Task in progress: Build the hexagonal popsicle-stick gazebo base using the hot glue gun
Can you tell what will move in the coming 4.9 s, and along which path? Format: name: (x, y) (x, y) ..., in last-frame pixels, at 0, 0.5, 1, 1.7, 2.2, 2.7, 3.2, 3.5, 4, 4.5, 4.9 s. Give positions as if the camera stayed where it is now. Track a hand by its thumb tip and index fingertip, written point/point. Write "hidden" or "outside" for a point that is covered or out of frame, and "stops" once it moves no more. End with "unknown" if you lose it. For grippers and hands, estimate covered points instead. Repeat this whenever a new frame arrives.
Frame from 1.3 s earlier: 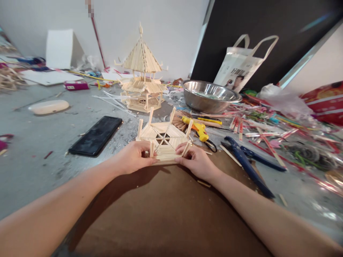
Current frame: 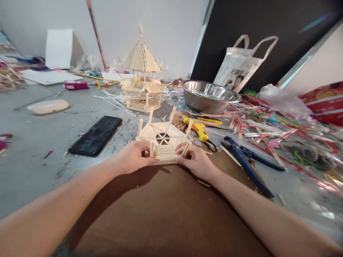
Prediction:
yellow hot glue gun: (197, 128) (197, 128) (197, 128) (197, 128) (197, 128) (197, 128) (197, 128) (197, 128) (198, 129) (227, 111) (223, 132)
left hand: (155, 160)/(154, 160) (155, 160)/(154, 161) (155, 160)/(154, 160) (155, 159)/(154, 161) (156, 160)/(153, 160) (156, 160)/(154, 160) (156, 161)/(154, 160) (155, 161)/(152, 161) (155, 161)/(152, 161) (153, 163)/(153, 160) (148, 163)/(151, 157)
right hand: (177, 158)/(176, 157) (176, 159)/(177, 158) (176, 159)/(176, 158) (176, 158)/(176, 158) (176, 158)/(177, 157) (175, 162)/(175, 154) (202, 135)/(201, 136) (208, 132)/(208, 132) (200, 136)/(199, 138) (218, 130)/(219, 125) (220, 147)/(212, 143)

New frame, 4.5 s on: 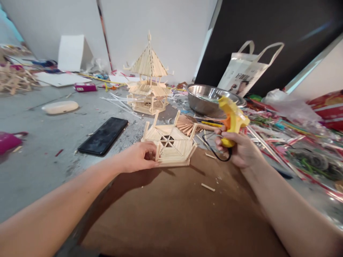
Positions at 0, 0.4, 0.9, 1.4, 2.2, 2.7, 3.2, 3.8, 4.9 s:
yellow hot glue gun: (232, 116) (227, 138) (191, 160) (189, 159) (189, 158) (189, 158) (190, 157) (190, 158) (223, 133)
left hand: (158, 164)/(158, 161) (153, 165)/(156, 158) (154, 164)/(155, 161) (154, 164)/(156, 162) (154, 164)/(156, 162) (154, 164)/(157, 162) (154, 164)/(157, 162) (155, 164)/(156, 162) (147, 161)/(152, 154)
right hand: (223, 134)/(224, 130) (226, 152)/(217, 148) (191, 172)/(183, 167) (189, 171)/(180, 162) (188, 170)/(179, 160) (188, 169)/(180, 163) (189, 168)/(181, 160) (188, 169)/(182, 165) (226, 133)/(214, 133)

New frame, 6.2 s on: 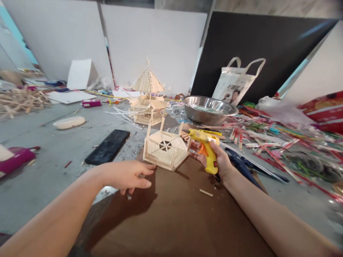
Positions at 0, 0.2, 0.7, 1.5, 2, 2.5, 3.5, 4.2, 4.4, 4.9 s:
yellow hot glue gun: (206, 142) (205, 144) (203, 149) (219, 141) (209, 146) (213, 143) stops
left hand: (149, 185)/(155, 174) (147, 178)/(153, 167) (146, 164)/(153, 157) (151, 159)/(150, 159) (152, 158)/(150, 161) (152, 155)/(147, 158) (158, 166)/(151, 171) (158, 167)/(157, 170) stops
right hand: (210, 139)/(198, 140) (209, 141)/(198, 142) (207, 146)/(196, 151) (216, 141)/(217, 142) (213, 143)/(218, 152) (197, 159)/(197, 159) (211, 151)/(208, 149) (197, 144)/(199, 146) (194, 144)/(195, 144) (208, 136)/(205, 135)

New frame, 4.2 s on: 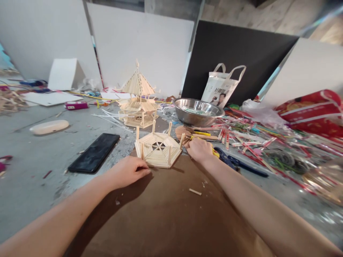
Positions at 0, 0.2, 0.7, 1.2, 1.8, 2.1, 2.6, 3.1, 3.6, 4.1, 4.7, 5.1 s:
thin wooden sticks: hidden hidden hidden hidden hidden hidden hidden hidden hidden hidden (189, 144) (183, 154)
left hand: (149, 170)/(148, 174) (150, 170)/(148, 174) (148, 171)/(149, 173) (149, 172)/(153, 168) (148, 170)/(150, 165) (149, 170)/(149, 161) (145, 167)/(141, 160) (144, 165)/(139, 164) (146, 168)/(139, 170) (148, 170)/(140, 172) (146, 164)/(139, 172) (133, 161)/(133, 163)
right hand: (188, 145)/(189, 147) (185, 145)/(186, 146) (197, 137)/(195, 136) (190, 147)/(186, 146) (194, 146)/(191, 147) (197, 143)/(195, 142) (193, 140)/(192, 143) (193, 142)/(192, 142) (194, 141)/(194, 143) (192, 142)/(191, 144) (196, 141)/(195, 143) (188, 149)/(189, 151)

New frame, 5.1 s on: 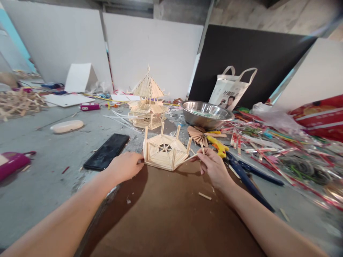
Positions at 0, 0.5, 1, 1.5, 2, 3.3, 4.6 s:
thin wooden sticks: (193, 157) (186, 164) (185, 165) (183, 162) (179, 163) (175, 175) (180, 163)
left hand: (143, 162)/(142, 163) (143, 160)/(144, 162) (148, 166)/(148, 172) (152, 169)/(148, 176) (153, 170)/(151, 176) (162, 170)/(164, 164) (162, 171)/(160, 173)
right hand: (198, 152)/(199, 155) (195, 156)/(196, 160) (192, 158)/(194, 161) (192, 157)/(194, 159) (191, 158)/(193, 159) (181, 166)/(185, 167) (192, 156)/(194, 159)

